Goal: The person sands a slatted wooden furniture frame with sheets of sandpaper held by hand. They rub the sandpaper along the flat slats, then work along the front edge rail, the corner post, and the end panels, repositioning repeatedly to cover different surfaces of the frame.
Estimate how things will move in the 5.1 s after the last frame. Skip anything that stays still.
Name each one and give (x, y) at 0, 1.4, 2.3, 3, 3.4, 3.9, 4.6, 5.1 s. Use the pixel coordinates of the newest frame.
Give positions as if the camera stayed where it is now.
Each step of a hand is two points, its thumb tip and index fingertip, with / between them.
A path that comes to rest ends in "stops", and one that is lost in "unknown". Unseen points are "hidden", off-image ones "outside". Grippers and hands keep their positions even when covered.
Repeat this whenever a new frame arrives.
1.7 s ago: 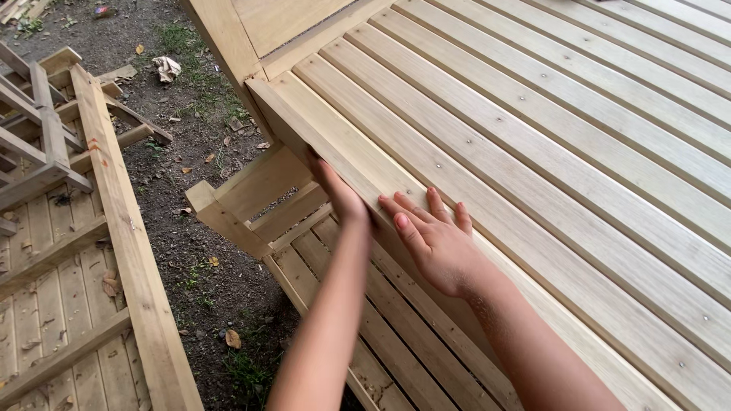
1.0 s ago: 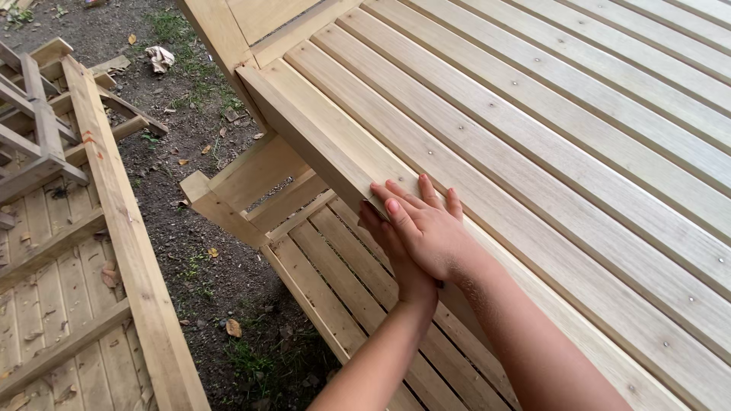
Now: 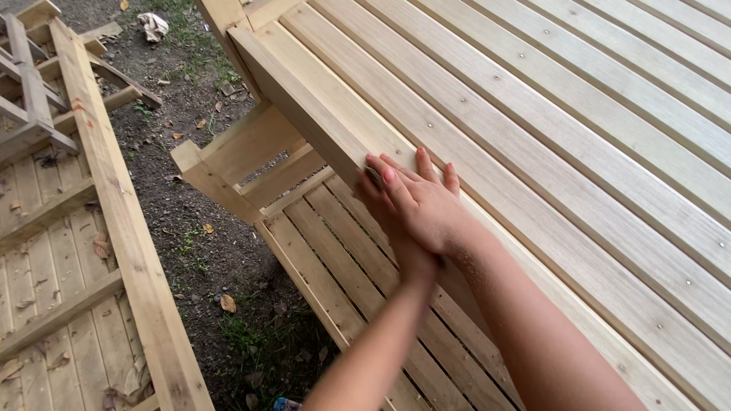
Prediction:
folded tan and black sandpaper sheet: (369, 180) (345, 161) (487, 265) (479, 252) (485, 305) (414, 223) (432, 264) (441, 245)
left hand: (397, 180)/(365, 168) (351, 163)/(342, 148) (499, 287)/(459, 245) (493, 273)/(460, 227) (518, 323)/(488, 271) (420, 236)/(412, 200) (467, 276)/(430, 237) (448, 267)/(425, 225)
right hand: (385, 173)/(373, 158) (422, 208)/(403, 179) (532, 257)/(509, 216) (576, 275)/(534, 232) (550, 323)/(505, 277) (540, 296)/(497, 254) (521, 315)/(482, 266) (496, 306)/(465, 258)

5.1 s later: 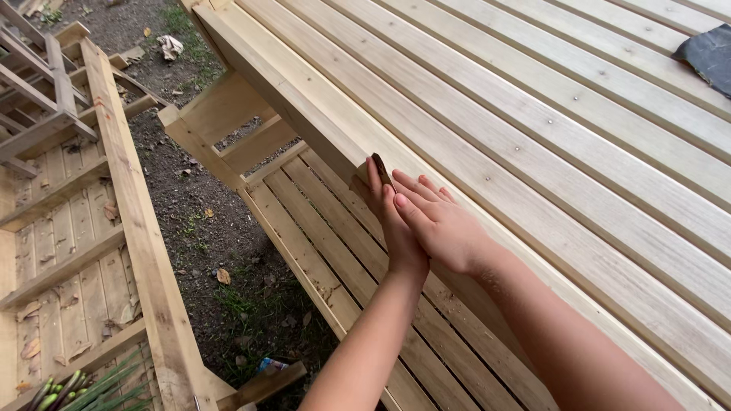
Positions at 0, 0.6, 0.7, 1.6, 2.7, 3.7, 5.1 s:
folded tan and black sandpaper sheet: (373, 172) (338, 175) (307, 145) (309, 144) (369, 185) (389, 212) (425, 245)
left hand: (373, 184)/(365, 161) (339, 180)/(338, 160) (308, 146)/(314, 131) (313, 144)/(331, 134) (377, 194)/(359, 168) (402, 227)/(390, 202) (443, 257)/(421, 219)
right hand: (399, 199)/(389, 177) (389, 202)/(381, 184) (391, 202)/(381, 183) (401, 204)/(386, 189) (457, 233)/(428, 215) (481, 216)/(433, 211) (504, 299)/(466, 246)

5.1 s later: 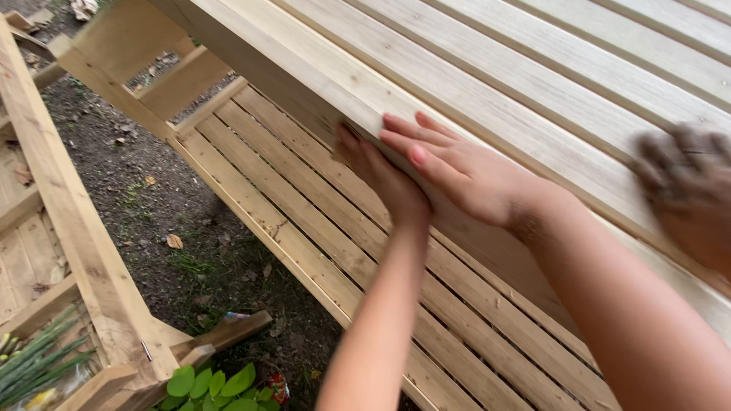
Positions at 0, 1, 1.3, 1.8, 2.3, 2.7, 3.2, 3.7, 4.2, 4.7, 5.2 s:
folded tan and black sandpaper sheet: (345, 137) (290, 95) (276, 84) (227, 23) (209, 22) (179, 21) (229, 76) (303, 95) (312, 108) (347, 125) (339, 119)
left hand: (358, 139)/(342, 118) (353, 141)/(356, 110) (289, 91)/(283, 72) (233, 24)/(229, 12) (229, 26)/(219, 13) (217, 22)/(223, 25) (282, 77)/(285, 94) (342, 114)/(335, 119) (353, 133)/(351, 130) (383, 159)/(380, 141) (389, 145)/(381, 143)
right hand: (405, 153)/(380, 127) (365, 138)/(353, 110) (312, 95)/(309, 78) (304, 63)/(295, 58) (302, 49)/(297, 41) (289, 41)/(281, 38) (296, 44)/(288, 39) (327, 39)/(320, 46) (344, 30)/(333, 42) (399, 68)/(392, 71) (397, 68)/(386, 68)

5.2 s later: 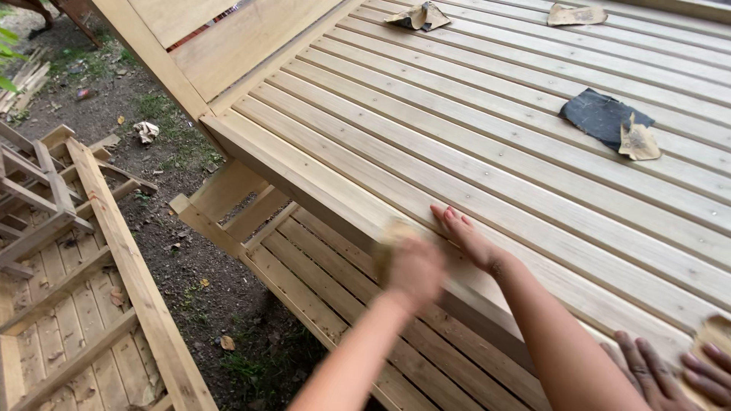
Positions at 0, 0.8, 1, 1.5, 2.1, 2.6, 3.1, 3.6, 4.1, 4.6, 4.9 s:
folded tan and black sandpaper sheet: (395, 245) (399, 252) (365, 239) (346, 219) (281, 179) (231, 145) (248, 155) (262, 143) (237, 94) outside outside
left hand: (439, 266)/(431, 262) (453, 272)/(439, 253) (407, 243)/(395, 231) (359, 222)/(316, 207) (287, 183)/(247, 158) (241, 147)/(200, 133) (253, 152)/(222, 142) (235, 118)/(240, 117) (223, 79)/(224, 88) (157, 16)/outside (146, 6)/outside
right hand: (443, 211)/(428, 202) (420, 212)/(404, 203) (414, 217)/(401, 206) (383, 224)/(373, 208) (346, 205)/(340, 191) (292, 165)/(291, 152) (302, 152)/(305, 145) (267, 137)/(269, 141) (234, 112)/(234, 107) (167, 29)/outside outside

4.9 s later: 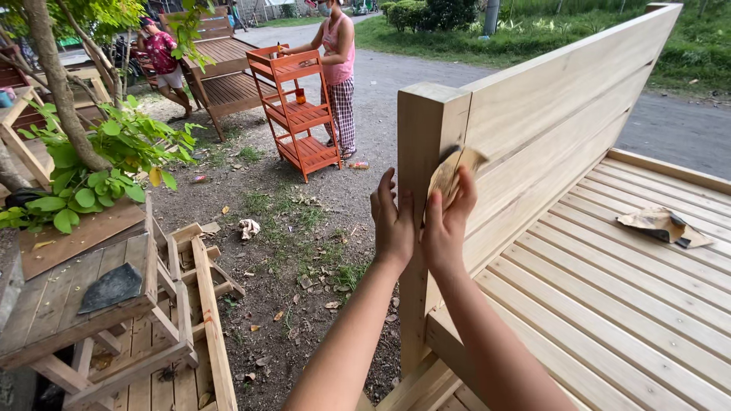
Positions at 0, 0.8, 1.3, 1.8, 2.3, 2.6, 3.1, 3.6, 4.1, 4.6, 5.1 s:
folded tan and black sandpaper sheet: (453, 175) (461, 215) (465, 216) (463, 231) (467, 223) (461, 201) (460, 216) (453, 243) (449, 278) (442, 290) (441, 286)
left hand: (405, 191)/(390, 174) (415, 166)/(402, 133) (407, 168)/(402, 135) (408, 175)/(400, 142) (412, 179)/(400, 145) (413, 181)/(401, 147) (410, 180)/(401, 147) (408, 195)/(399, 161) (395, 233)/(376, 203) (376, 266)/(360, 241) (386, 272)/(376, 248)
right hand: (439, 190)/(467, 164) (429, 211)/(469, 181) (429, 209)/(468, 180) (426, 223)/(463, 193) (423, 216)/(465, 187) (427, 195)/(470, 163) (424, 201)/(471, 169) (422, 227)/(467, 196) (416, 268)/(458, 242) (414, 282)/(457, 261) (424, 302)/(465, 281)

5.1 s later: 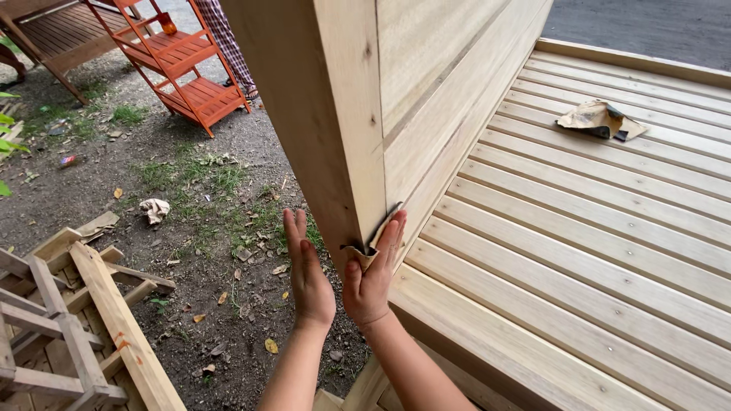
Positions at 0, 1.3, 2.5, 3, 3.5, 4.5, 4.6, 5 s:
folded tan and black sandpaper sheet: (375, 240) (375, 234) (376, 219) (365, 222) (371, 260) (362, 24) (360, 37) (414, 94)
left hand: (303, 244)/(287, 212) (327, 231)/(309, 194) (317, 236)/(298, 201) (312, 240)/(292, 205) (310, 240)/(290, 205) (289, 157)/(264, 113) (295, 153)/(269, 100) (335, 151)/(292, 103)
right hand: (358, 263)/(400, 227) (361, 244)/(397, 204) (357, 245)/(395, 208) (355, 257)/(393, 214) (353, 257)/(394, 220) (325, 83)/(373, 19) (323, 88)/(368, 26) (398, 103)/(428, 79)

